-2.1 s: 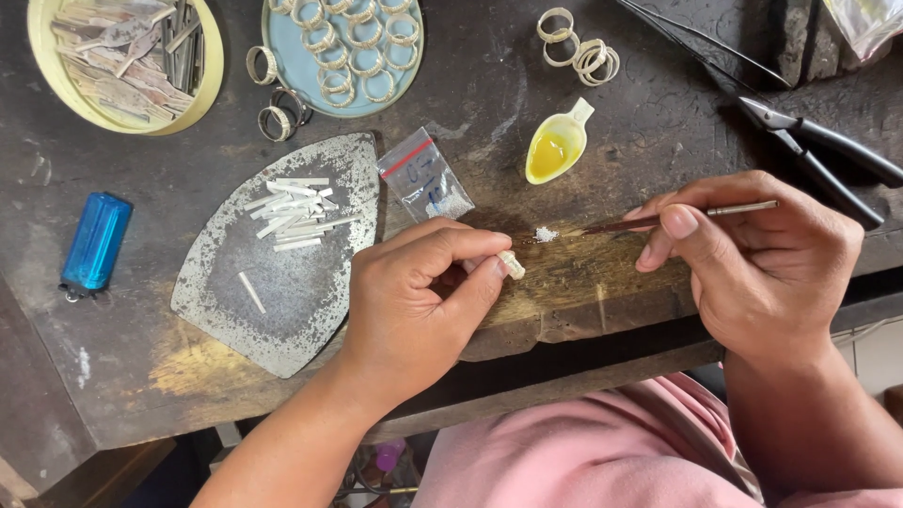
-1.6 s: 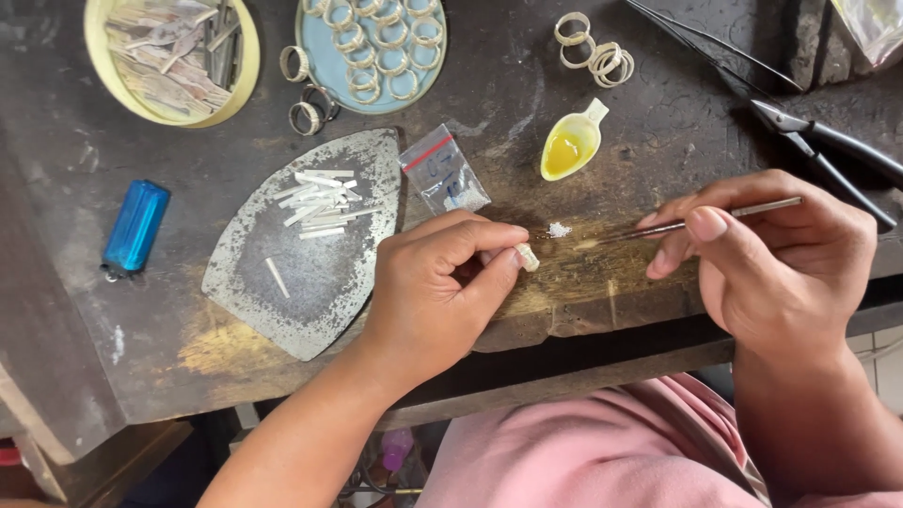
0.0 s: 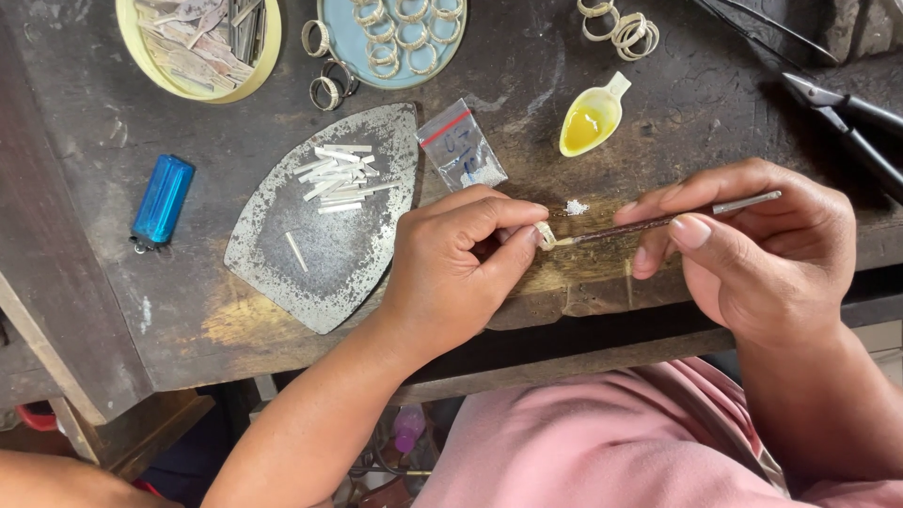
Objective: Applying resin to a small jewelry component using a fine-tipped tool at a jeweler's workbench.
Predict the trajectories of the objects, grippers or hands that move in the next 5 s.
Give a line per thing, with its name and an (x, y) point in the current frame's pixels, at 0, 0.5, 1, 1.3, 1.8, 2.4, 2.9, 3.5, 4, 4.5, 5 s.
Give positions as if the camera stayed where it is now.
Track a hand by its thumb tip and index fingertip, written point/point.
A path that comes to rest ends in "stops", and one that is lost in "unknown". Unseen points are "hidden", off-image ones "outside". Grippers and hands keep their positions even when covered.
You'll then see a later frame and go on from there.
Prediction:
patterned silver ring: (545, 236) (545, 235) (545, 236) (546, 236) (547, 238) (547, 238) (547, 240) (542, 245) (542, 246) (525, 232) (496, 171)
fine-tipped brown and silver brush: (669, 219) (669, 217) (669, 216) (667, 215) (668, 213) (666, 217) (676, 212) (692, 213) (690, 221) (698, 210) outside
left hand: (534, 224)/(546, 218) (536, 225)/(547, 219) (537, 226)/(548, 215) (537, 228)/(549, 217) (538, 226)/(550, 216) (536, 225)/(551, 217) (537, 228)/(551, 219) (538, 241)/(550, 227) (539, 244)/(548, 228) (525, 238)/(530, 212) (495, 200)/(486, 178)
right hand: (681, 226)/(668, 211) (683, 226)/(671, 207) (686, 221)/(672, 208) (680, 218)/(672, 208) (678, 216)/(669, 204) (675, 222)/(669, 211) (689, 215)/(682, 205) (723, 200)/(702, 208) (723, 210)/(699, 217) (739, 203)/(699, 198) outside

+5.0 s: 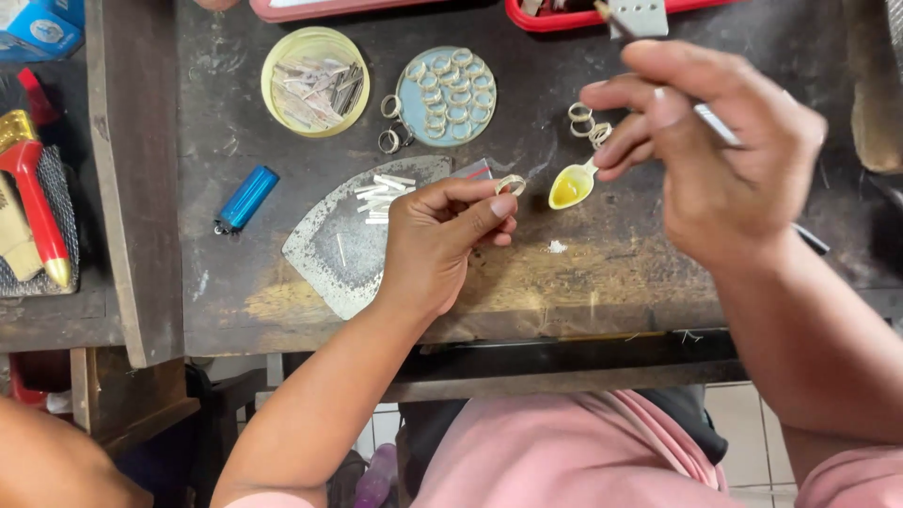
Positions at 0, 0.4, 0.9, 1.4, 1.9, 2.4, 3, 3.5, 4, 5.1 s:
patterned silver ring: (509, 186) (560, 87) (565, 108) (596, 117) (590, 136) (570, 144) (565, 140) (575, 140) (576, 139) (565, 143)
fine-tipped brown and silver brush: (667, 75) (648, 74) (621, 75) (631, 73) (618, 87) (617, 87) (627, 79) (627, 80) (628, 79) (647, 78)
left hand: (506, 204)/(502, 191) (564, 106)/(557, 93) (568, 126)/(565, 117) (584, 147)/(586, 117) (573, 133)/(577, 112) (572, 139)/(570, 121) (565, 141)/(569, 123) (564, 140)/(577, 123) (561, 130)/(580, 118) (559, 134)/(563, 124)
right hand: (657, 89)/(639, 56) (622, 98)/(619, 72) (596, 114)/(596, 74) (596, 115)/(604, 77) (594, 129)/(591, 90) (588, 129)/(592, 91) (602, 109)/(596, 83) (602, 107)/(598, 83) (604, 106)/(599, 81) (627, 100)/(633, 52)

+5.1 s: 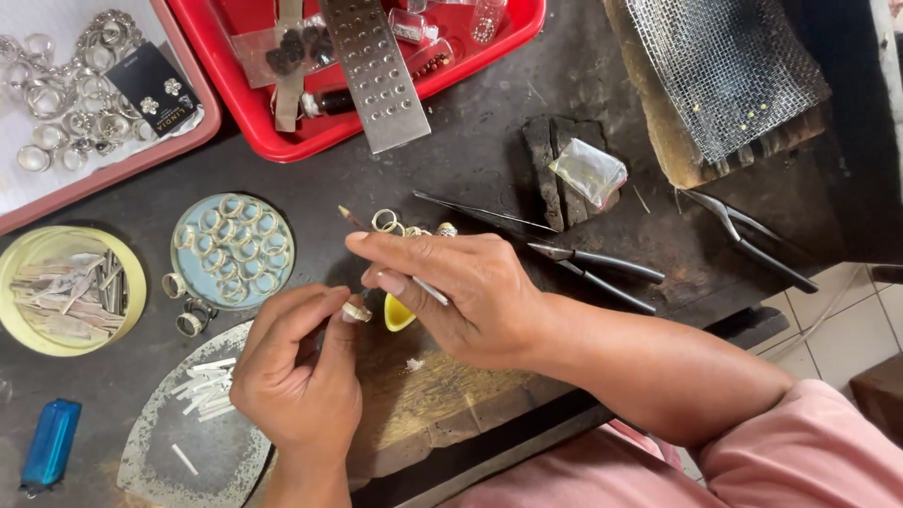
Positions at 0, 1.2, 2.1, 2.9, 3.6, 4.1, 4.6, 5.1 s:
patterned silver ring: (356, 312) (368, 411) (401, 450) (404, 436) (405, 434) (402, 442) (406, 435) (407, 433)
fine-tipped brown and silver brush: (394, 255) (691, 292) (513, 231) (601, 390) (534, 430) (532, 427) (535, 440) (531, 443)
long dark metal tweezers: (483, 213) (483, 213) (489, 214) (599, 376) (528, 416) (526, 417) (528, 431) (523, 436)
left hand: (347, 300)/(344, 295) (367, 412)/(353, 420) (420, 452)/(409, 469) (425, 437)/(414, 453) (422, 431)/(415, 448) (422, 438)/(416, 457) (425, 432)/(417, 450) (421, 432)/(420, 448)
right hand: (383, 283)/(362, 241) (547, 286)/(509, 273) (511, 240)/(489, 227) (568, 396)/(608, 407) (493, 438)/(503, 419) (490, 430)/(498, 418) (495, 455)/(503, 433) (491, 453)/(500, 437)

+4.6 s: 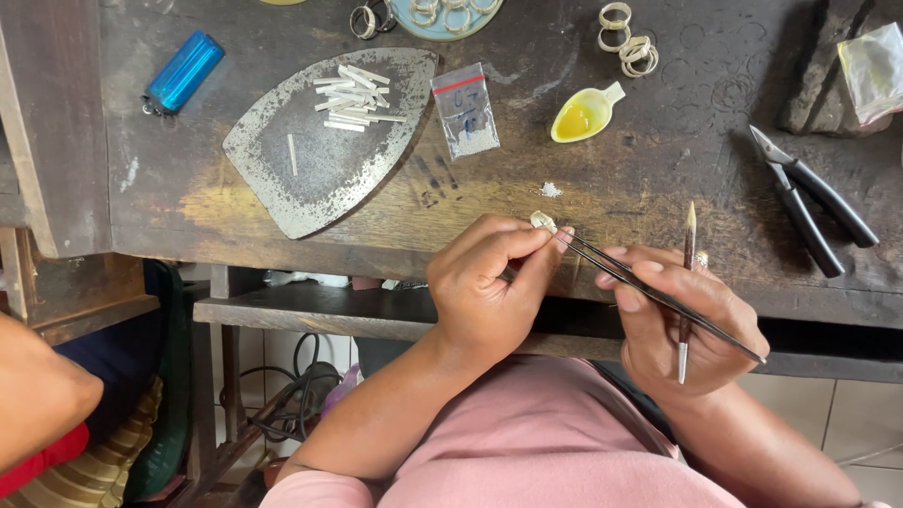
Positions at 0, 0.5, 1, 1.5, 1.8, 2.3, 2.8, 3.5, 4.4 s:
patterned silver ring: (543, 222) (543, 222) (544, 223) (543, 222) (543, 221) (545, 225) (543, 227) (536, 261) (536, 273)
fine-tipped brown and silver brush: (687, 292) (680, 294) (680, 294) (680, 293) (680, 293) (679, 297) (679, 301) (766, 243) (676, 242)
long dark metal tweezers: (660, 295) (650, 298) (652, 298) (652, 297) (653, 296) (650, 298) (649, 300) (737, 253) (665, 249)
left hand: (563, 231)/(549, 240) (557, 230)/(550, 242) (559, 229)/(549, 244) (558, 229)/(549, 243) (559, 229)/(549, 244) (564, 234)/(553, 246) (558, 235)/(548, 250) (529, 245)/(542, 242) (536, 256)/(555, 255)
right hand: (624, 292)/(647, 274) (620, 287)/(639, 277) (619, 287)/(638, 277) (619, 287)/(638, 277) (619, 285)/(640, 275) (618, 288)/(632, 275) (616, 289)/(630, 276) (728, 279)/(713, 239) (639, 273)/(632, 250)

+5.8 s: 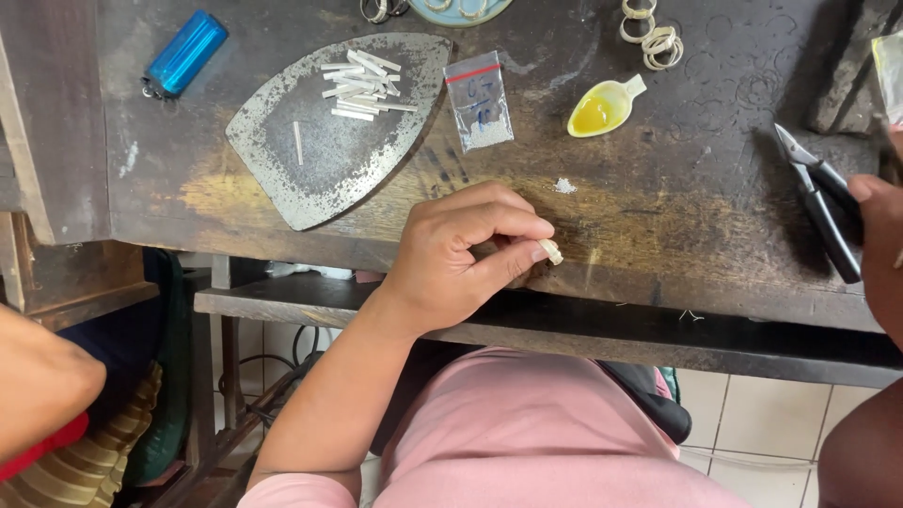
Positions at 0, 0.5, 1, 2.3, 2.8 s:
patterned silver ring: (550, 251) (547, 237) (542, 228) (537, 268) (531, 274)
fine-tipped brown and silver brush: hidden hidden (900, 218) hidden (676, 279)
long dark metal tweezers: hidden hidden (834, 160) (873, 282) (705, 293)
left hand: (549, 244)/(546, 234) (544, 243)/(536, 233) (537, 242)/(528, 230) (547, 284)/(534, 283) (541, 293)/(526, 294)

